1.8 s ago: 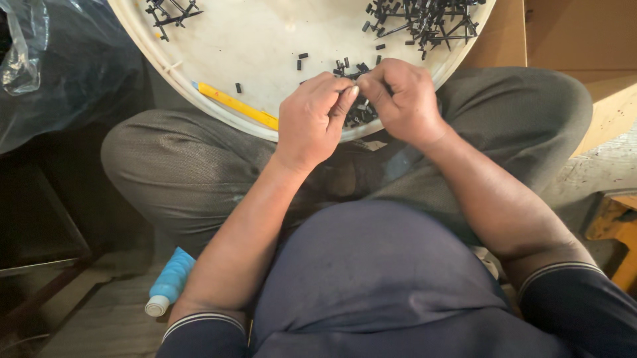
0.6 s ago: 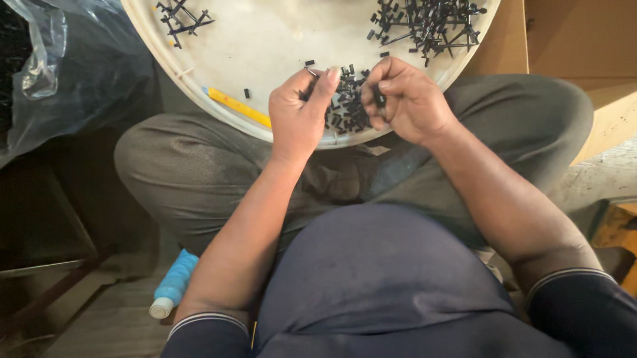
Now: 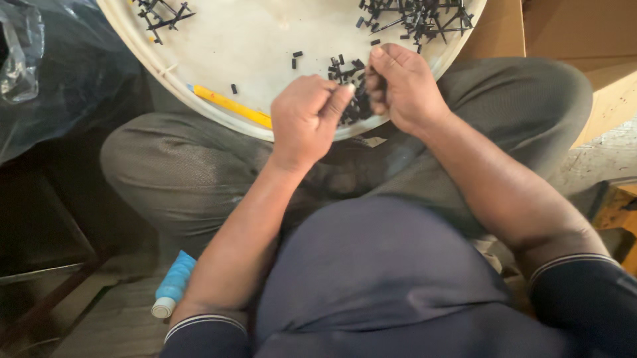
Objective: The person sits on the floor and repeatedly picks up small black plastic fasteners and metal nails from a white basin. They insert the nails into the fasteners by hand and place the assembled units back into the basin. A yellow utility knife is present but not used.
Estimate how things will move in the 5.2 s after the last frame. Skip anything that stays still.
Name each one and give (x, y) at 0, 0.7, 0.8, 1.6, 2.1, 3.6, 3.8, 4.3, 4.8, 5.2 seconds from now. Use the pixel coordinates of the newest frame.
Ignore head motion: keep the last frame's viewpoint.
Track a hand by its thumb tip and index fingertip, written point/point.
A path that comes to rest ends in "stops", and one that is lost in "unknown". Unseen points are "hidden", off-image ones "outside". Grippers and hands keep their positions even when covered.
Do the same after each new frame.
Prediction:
bunch of black plastic pins: (333, 91) (295, 74) (276, 66) (299, 91) (306, 74) (322, 88) (327, 86) (326, 83) (298, 70) (312, 79)
left hand: (351, 86)/(337, 96) (313, 66)/(309, 91) (294, 52)/(294, 83) (297, 53)/(309, 53) (328, 70)/(331, 76) (339, 84)/(331, 86) (340, 83)/(333, 86) (332, 79)/(324, 77) (309, 67)/(313, 83) (328, 75)/(331, 82)
right hand: (373, 51)/(370, 71) (349, 101)/(358, 98) (365, 79)/(375, 78) (348, 68)/(353, 60) (358, 79)/(351, 64) (360, 67)/(357, 82) (360, 65)/(359, 78) (351, 75)/(353, 84) (371, 59)/(372, 64) (367, 51)/(350, 59)

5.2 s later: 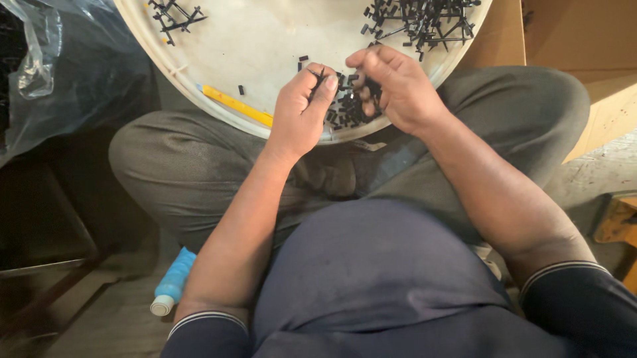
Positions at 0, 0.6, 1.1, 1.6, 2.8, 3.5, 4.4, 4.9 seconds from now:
yellow utility knife: (241, 106) (241, 106) (241, 106) (241, 106) (256, 101) (347, 93) (346, 109) (342, 110)
bunch of black plastic pins: (317, 83) (347, 95) (337, 84) (285, 64) hidden hidden hidden hidden
left hand: (333, 79)/(336, 85) (352, 94)/(348, 87) (341, 85)/(336, 82) (275, 52)/(287, 56) outside (191, 4)/outside (235, 103)/(234, 80) (237, 91)/(231, 87)
right hand: (371, 57)/(355, 64) (364, 65)/(365, 81) (354, 85)/(360, 95) (379, 76)/(386, 78) (273, 119)/(275, 101) (356, 123)/(360, 110) (353, 133)/(341, 113) (346, 126)/(340, 118)

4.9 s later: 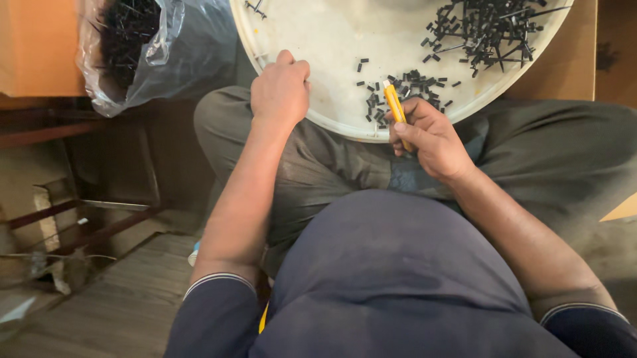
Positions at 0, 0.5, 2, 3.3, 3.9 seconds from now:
yellow utility knife: (397, 111) (421, 96) (431, 104) (403, 136) (400, 138)
left hand: (308, 84)/(304, 80) (361, 106)/(354, 104) (370, 112)/(374, 126) (389, 131)/(386, 140) (387, 130)/(385, 143)
right hand: (399, 125)/(394, 118) (403, 114)/(400, 113) (434, 111)/(405, 94) (376, 158)/(401, 141) (374, 157)/(401, 144)

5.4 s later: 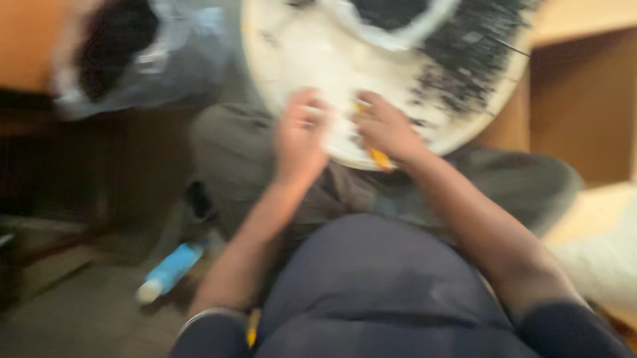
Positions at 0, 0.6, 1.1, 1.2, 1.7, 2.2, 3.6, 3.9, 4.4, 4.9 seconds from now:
yellow utility knife: (374, 147) (321, 104) stops
bunch of black plastic pins: hidden hidden (449, 86) (448, 92) (411, 129) (407, 115) (403, 131) (398, 126) (404, 139) (395, 126)
left hand: (328, 112)/(319, 94) (334, 113)/(325, 101) (376, 137)/(377, 109) (381, 129)/(378, 98) (406, 128)/(420, 110) (415, 122)/(414, 112) (404, 137)/(399, 132) (399, 134)/(394, 128) (399, 141)/(400, 133) (399, 135)/(399, 125)
right hand: (359, 124)/(361, 98) (424, 88)/(421, 73) (461, 86)/(464, 72) (459, 93)/(462, 79) (430, 124)/(437, 111) (433, 132)/(426, 109) (407, 125)/(408, 124) (402, 127)/(407, 125) (423, 114)/(412, 126) (421, 117)/(407, 123)

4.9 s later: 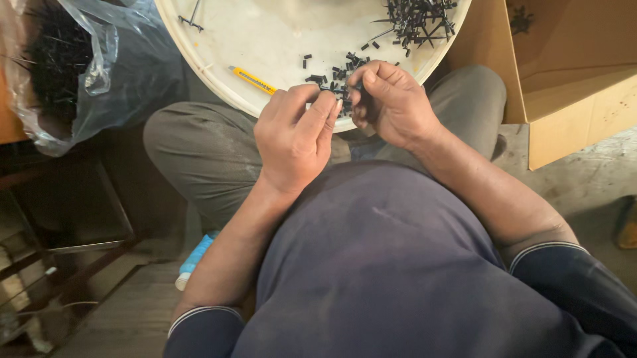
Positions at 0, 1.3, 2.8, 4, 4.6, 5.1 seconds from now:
bunch of black plastic pins: (330, 96) (335, 97) (315, 100) (349, 99) (342, 99) (331, 102)
left hand: (339, 104)/(332, 94) (336, 100)/(322, 106) (323, 93)/(316, 110) (344, 116)/(338, 99) (338, 109)/(333, 104) (332, 105)/(327, 97)
right hand: (371, 71)/(358, 82) (357, 102)/(352, 88) (345, 115)/(351, 109) (363, 91)/(367, 91) (354, 93)/(362, 92) (369, 82)/(362, 87)

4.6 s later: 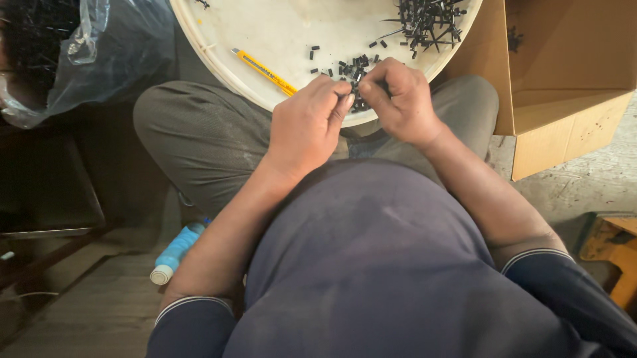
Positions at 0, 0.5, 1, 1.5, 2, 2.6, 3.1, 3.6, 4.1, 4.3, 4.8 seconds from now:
bunch of black plastic pins: (354, 88) (347, 88) (315, 83) (318, 82) (352, 88) (346, 85) (308, 95) (311, 119) (317, 107) (296, 94) (347, 88)
left hand: (352, 97)/(347, 91) (348, 92)/(343, 84) (331, 79)/(327, 99) (333, 79)/(327, 84) (355, 91)/(347, 91) (349, 85)/(340, 82) (312, 74)/(315, 93) (315, 76)/(307, 100) (319, 83)/(325, 77) (312, 83)/(319, 80) (349, 85)/(344, 77)
right hand: (364, 85)/(372, 85) (380, 75)/(372, 80) (349, 101)/(360, 96) (371, 81)/(365, 75) (356, 80)/(362, 95) (349, 96)/(348, 103) (355, 96)/(363, 96) (425, 35)/(435, 35) (380, 53)/(390, 51) (389, 43)/(398, 38) (363, 102)/(369, 105)

